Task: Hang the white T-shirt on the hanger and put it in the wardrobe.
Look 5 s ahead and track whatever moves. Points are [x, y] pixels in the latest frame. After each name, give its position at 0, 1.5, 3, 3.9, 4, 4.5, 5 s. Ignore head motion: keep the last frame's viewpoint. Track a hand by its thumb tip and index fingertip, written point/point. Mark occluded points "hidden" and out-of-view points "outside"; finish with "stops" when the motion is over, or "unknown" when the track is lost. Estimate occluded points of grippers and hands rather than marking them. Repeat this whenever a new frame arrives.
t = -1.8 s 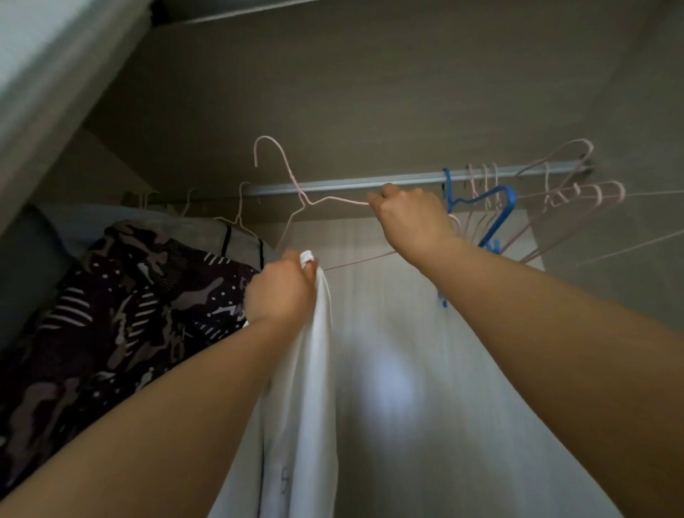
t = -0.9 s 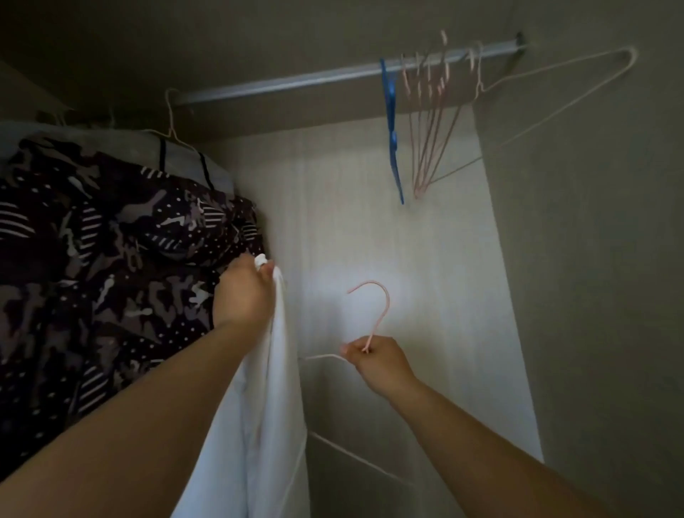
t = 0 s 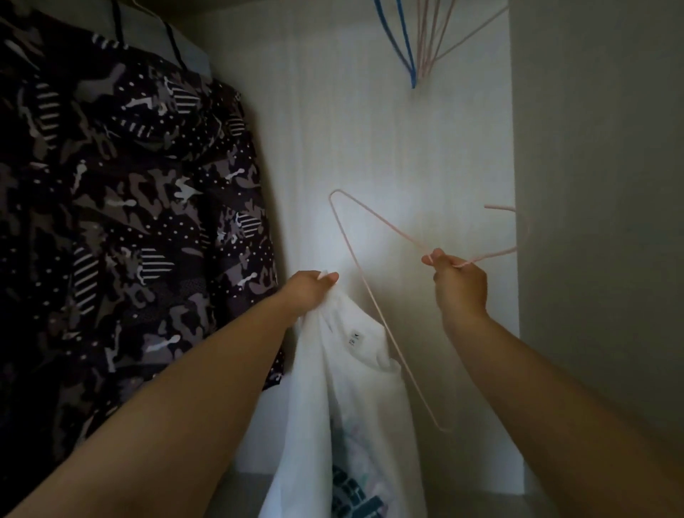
white T-shirt with teal print: [347, 422] [326, 516] [307, 516] outside outside outside outside
pink wire hanger: [411, 283] [381, 383] [355, 383] [313, 350] [311, 347] [275, 347] [276, 384]
left hand: [333, 270]/[326, 288] [321, 324]/[304, 333] [318, 361]/[296, 378] [281, 340]/[284, 356] [279, 338]/[282, 353] [236, 344]/[241, 356] [252, 380]/[249, 375]
right hand: [438, 250]/[421, 255] [389, 339]/[387, 361] [367, 333]/[362, 356] [364, 411]/[358, 427] [335, 419]/[329, 427] [391, 468]/[381, 453] [415, 419]/[411, 412]

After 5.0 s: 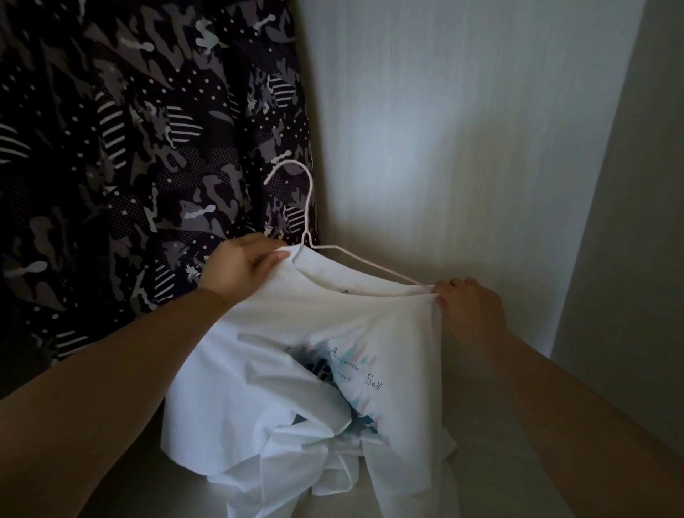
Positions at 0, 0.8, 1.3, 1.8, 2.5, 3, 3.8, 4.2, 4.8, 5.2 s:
white T-shirt with teal print: [321, 379] [341, 364] [349, 349] [351, 313] [361, 295] [352, 298] [337, 258] [384, 214] [374, 236] [347, 213]
pink wire hanger: [310, 256] [358, 234] [363, 210] [385, 151] [378, 102] [362, 110] [315, 31] outside outside outside
left hand: [286, 247]/[284, 247] [335, 229]/[338, 229] [325, 203]/[323, 223] [275, 125]/[281, 152] [323, 100]/[322, 124] [310, 110]/[305, 132] [245, 64]/[246, 93] [313, 45]/[288, 14] [429, 76]/[320, 5] [348, 62]/outside
right hand: [448, 306]/[444, 300] [407, 239]/[400, 229] [404, 206]/[403, 220] [431, 152]/[420, 164] [431, 103]/[423, 121] [429, 128]/[422, 145] [432, 54]/[428, 82] outside outside outside

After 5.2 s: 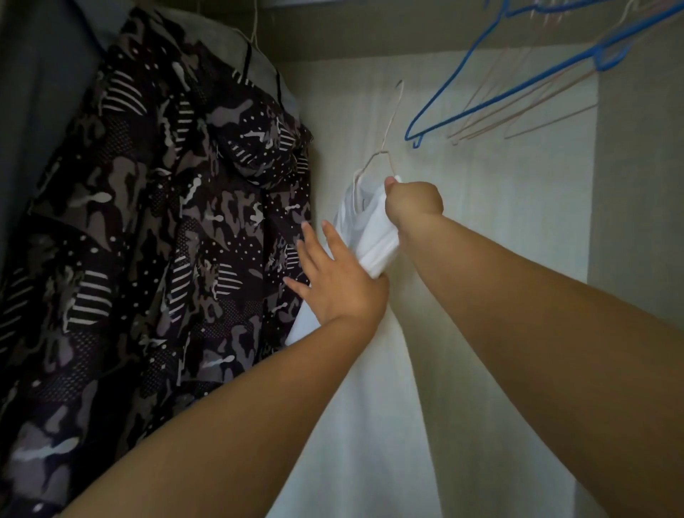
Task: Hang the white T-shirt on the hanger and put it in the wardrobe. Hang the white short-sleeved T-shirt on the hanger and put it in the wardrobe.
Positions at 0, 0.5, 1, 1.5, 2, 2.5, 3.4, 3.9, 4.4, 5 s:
white T-shirt with teal print: [363, 395] [347, 310] [338, 221] [329, 212] [288, 215] [253, 223] [239, 259] [239, 259] [239, 259] hidden
pink wire hanger: [381, 158] [385, 109] [382, 37] [341, 49] [321, 42] [269, 27] hidden hidden hidden hidden
left hand: [381, 267]/[319, 217] [352, 207]/[331, 147] [337, 118]/[327, 65] [334, 128]/[344, 86] [269, 131]/[285, 81] [257, 202]/[245, 182] [224, 291]/[207, 275] outside/[136, 471] unknown
right hand: [389, 175]/[396, 199] [393, 130]/[400, 152] [383, 55]/[389, 77] [352, 56]/[360, 77] [287, 62]/[293, 76] [213, 44]/[216, 53] [252, 277]/[261, 241] outside/[226, 441] unknown

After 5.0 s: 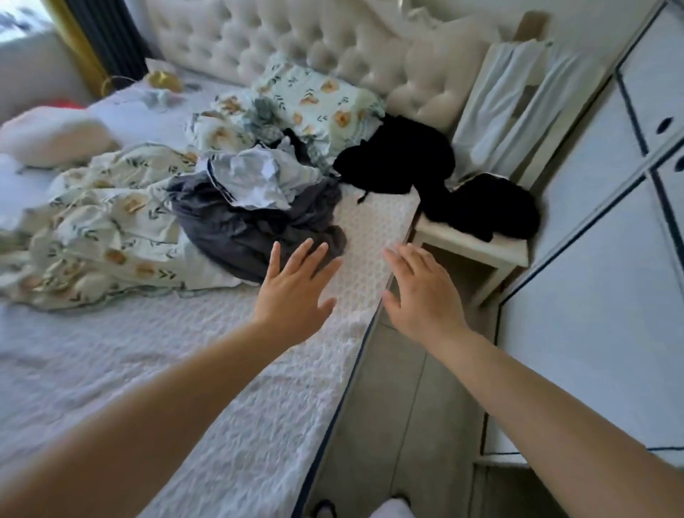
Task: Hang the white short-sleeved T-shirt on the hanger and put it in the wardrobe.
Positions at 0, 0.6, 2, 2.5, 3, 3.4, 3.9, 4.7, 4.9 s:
white T-shirt with black trim and red letters: [260, 176] [260, 176] [260, 176] [260, 176] [260, 176] [260, 176] [283, 197] [289, 205] [299, 212]
black garment: hidden [266, 216] [266, 216] [277, 216] [289, 235] [293, 228] [312, 244] [316, 258] [316, 258]
left hand: [339, 291]/[340, 245] [274, 240]/[261, 215] [241, 222]/[243, 231] [274, 226]/[268, 225] [288, 236]/[286, 237] [282, 219]/[271, 228] [284, 211]/[274, 214] [275, 205]/[276, 229] [276, 209]/[266, 215]
right hand: [383, 286]/[385, 244] [300, 227]/[295, 207] [280, 219]/[281, 221] [285, 229]/[287, 231] [301, 227]/[307, 240] [295, 208]/[294, 209] [310, 220]/[310, 220] [302, 234]/[295, 232] [323, 250]/[323, 250]

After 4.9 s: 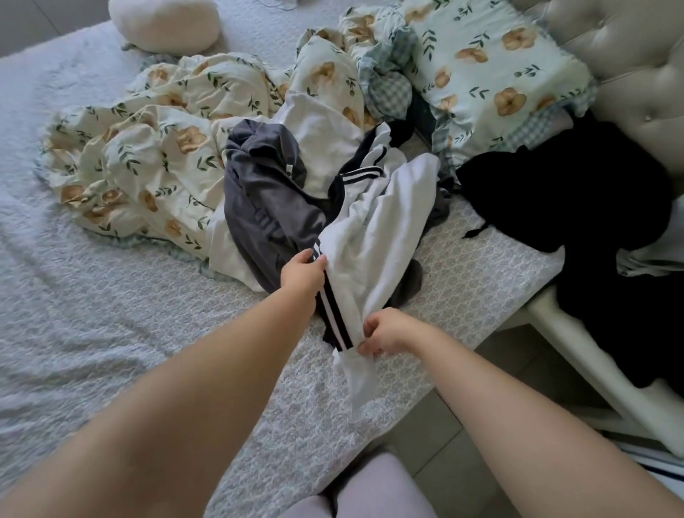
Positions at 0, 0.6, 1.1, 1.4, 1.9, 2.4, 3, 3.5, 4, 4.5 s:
white T-shirt with black trim and red letters: [369, 246] [390, 220] [401, 242] [427, 271] [483, 289] [465, 310] [520, 236] [539, 370] outside outside
left hand: [325, 253]/[312, 248] [359, 336]/[370, 321] [369, 277]/[391, 247] [401, 306]/[393, 299] [464, 283]/[464, 261] [407, 263]/[390, 280] outside unknown
right hand: [360, 353]/[362, 351] [339, 281]/[358, 268] [374, 277]/[372, 286] [464, 276]/[457, 289] [552, 253]/[535, 261] [654, 234]/[633, 237] outside unknown

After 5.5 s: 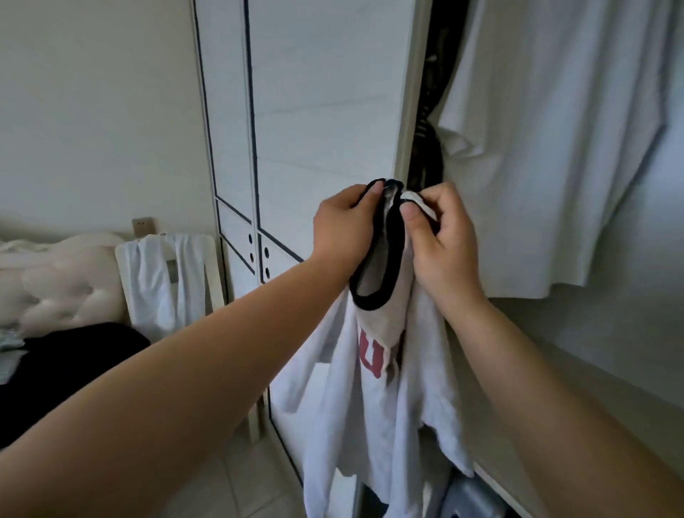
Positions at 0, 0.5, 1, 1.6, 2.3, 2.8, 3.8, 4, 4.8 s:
white T-shirt with black trim and red letters: [379, 368] [546, 322] [614, 217] outside outside outside [626, 254] [593, 327] [593, 405]
left hand: [379, 184]/[387, 211] [572, 99]/[593, 133] outside outside outside outside outside/[682, 138] [678, 210]/[656, 227] [607, 313]/[604, 328]
right hand: [404, 202]/[413, 210] [573, 110]/[603, 110] outside outside outside outside outside outside outside

